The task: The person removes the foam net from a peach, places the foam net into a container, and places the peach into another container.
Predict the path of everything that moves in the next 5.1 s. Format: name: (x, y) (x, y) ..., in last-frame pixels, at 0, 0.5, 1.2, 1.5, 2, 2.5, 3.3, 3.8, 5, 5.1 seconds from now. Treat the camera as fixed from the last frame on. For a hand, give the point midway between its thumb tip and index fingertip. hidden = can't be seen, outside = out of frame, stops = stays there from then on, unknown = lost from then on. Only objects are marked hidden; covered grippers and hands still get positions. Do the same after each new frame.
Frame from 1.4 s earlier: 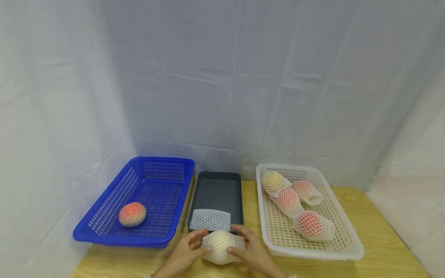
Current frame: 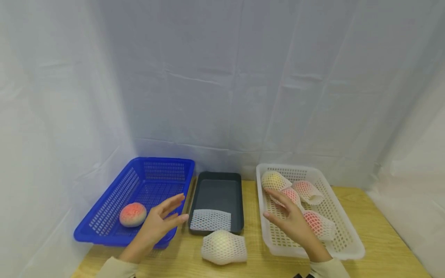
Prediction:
pale cream peach: (221, 247) (221, 247) (221, 247) (221, 247) (221, 247) (221, 247) (224, 231) (231, 223) (233, 218) (232, 218)
white foam net sleeve: (224, 247) (224, 247) (224, 247) (224, 247) (223, 246) (223, 246) (225, 230) (231, 222) (236, 218) (235, 218)
left hand: (181, 202) (181, 202) (200, 216) (207, 225) (210, 236) (210, 236) (210, 222) (217, 215) stops
right hand: (258, 198) (257, 199) (235, 216) (224, 227) (218, 240) (218, 239) (221, 222) (227, 214) (235, 210) (234, 210)

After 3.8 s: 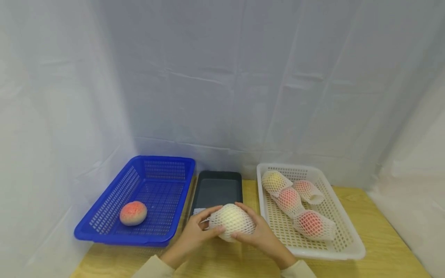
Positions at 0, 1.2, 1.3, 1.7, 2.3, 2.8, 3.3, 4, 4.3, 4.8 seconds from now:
pale cream peach: (232, 222) (234, 218) (232, 217) (228, 218) (223, 216) (202, 207) (172, 201) (159, 212) (159, 215) (160, 218)
white foam net sleeve: (232, 222) (236, 218) (235, 217) (233, 219) (231, 216) (231, 205) (228, 185) (215, 184) (212, 193) (212, 203)
left hand: (218, 214) (213, 212) (215, 212) (216, 214) (212, 212) (197, 203) (168, 197) (157, 208) (157, 210) (158, 213)
right hand: (228, 214) (235, 209) (235, 209) (234, 211) (235, 209) (237, 198) (234, 181) (220, 183) (218, 190) (220, 198)

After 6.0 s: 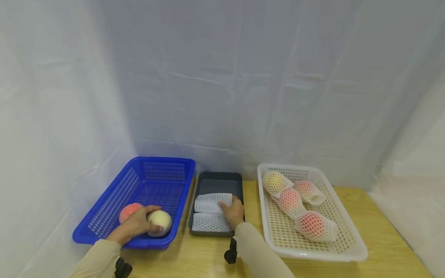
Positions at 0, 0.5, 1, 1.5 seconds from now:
left hand: (158, 216) (157, 213) (157, 209) (167, 200)
right hand: (221, 197) (221, 195) (222, 189) (226, 175)

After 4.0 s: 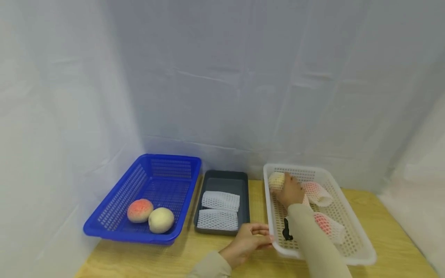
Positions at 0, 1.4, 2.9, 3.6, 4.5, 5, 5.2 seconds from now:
yellow peach in foam net: (279, 183) (280, 173) (258, 198) (238, 219) (230, 249) (231, 245) (230, 245)
left hand: (265, 230) (265, 230) (242, 193) (224, 211) (218, 242) (218, 237) (218, 237)
right hand: (271, 180) (275, 171) (255, 193) (235, 214) (227, 241) (227, 237) (227, 236)

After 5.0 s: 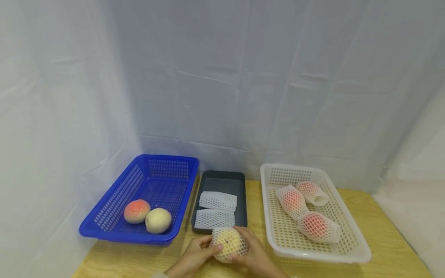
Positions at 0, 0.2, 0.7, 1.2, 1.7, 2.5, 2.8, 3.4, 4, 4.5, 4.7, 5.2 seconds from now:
yellow peach in foam net: (229, 245) (228, 244) (229, 245) (231, 247) (232, 254) (227, 247) (228, 247) (228, 249) (228, 245) stops
left hand: (216, 237) (216, 237) (215, 237) (214, 239) (214, 239) (217, 232) (218, 234) (217, 236) (218, 236) (217, 237) (217, 235) (212, 220)
right hand: (225, 237) (225, 236) (225, 237) (226, 238) (226, 238) (221, 239) (222, 239) (224, 240) (224, 240) (225, 239) (227, 238) (230, 228)

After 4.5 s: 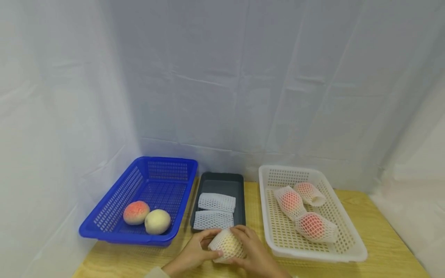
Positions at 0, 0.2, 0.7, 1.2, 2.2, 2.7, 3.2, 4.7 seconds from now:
yellow peach in foam net: (227, 246) (228, 245) (230, 246) (230, 246) (230, 246) (230, 246) (229, 245) (227, 235)
left hand: (216, 237) (215, 235) (210, 221) (196, 204) (190, 202) (209, 219) (215, 233) (215, 224)
right hand: (224, 240) (225, 238) (229, 228) (255, 211) (260, 211) (232, 226) (222, 240) (222, 230)

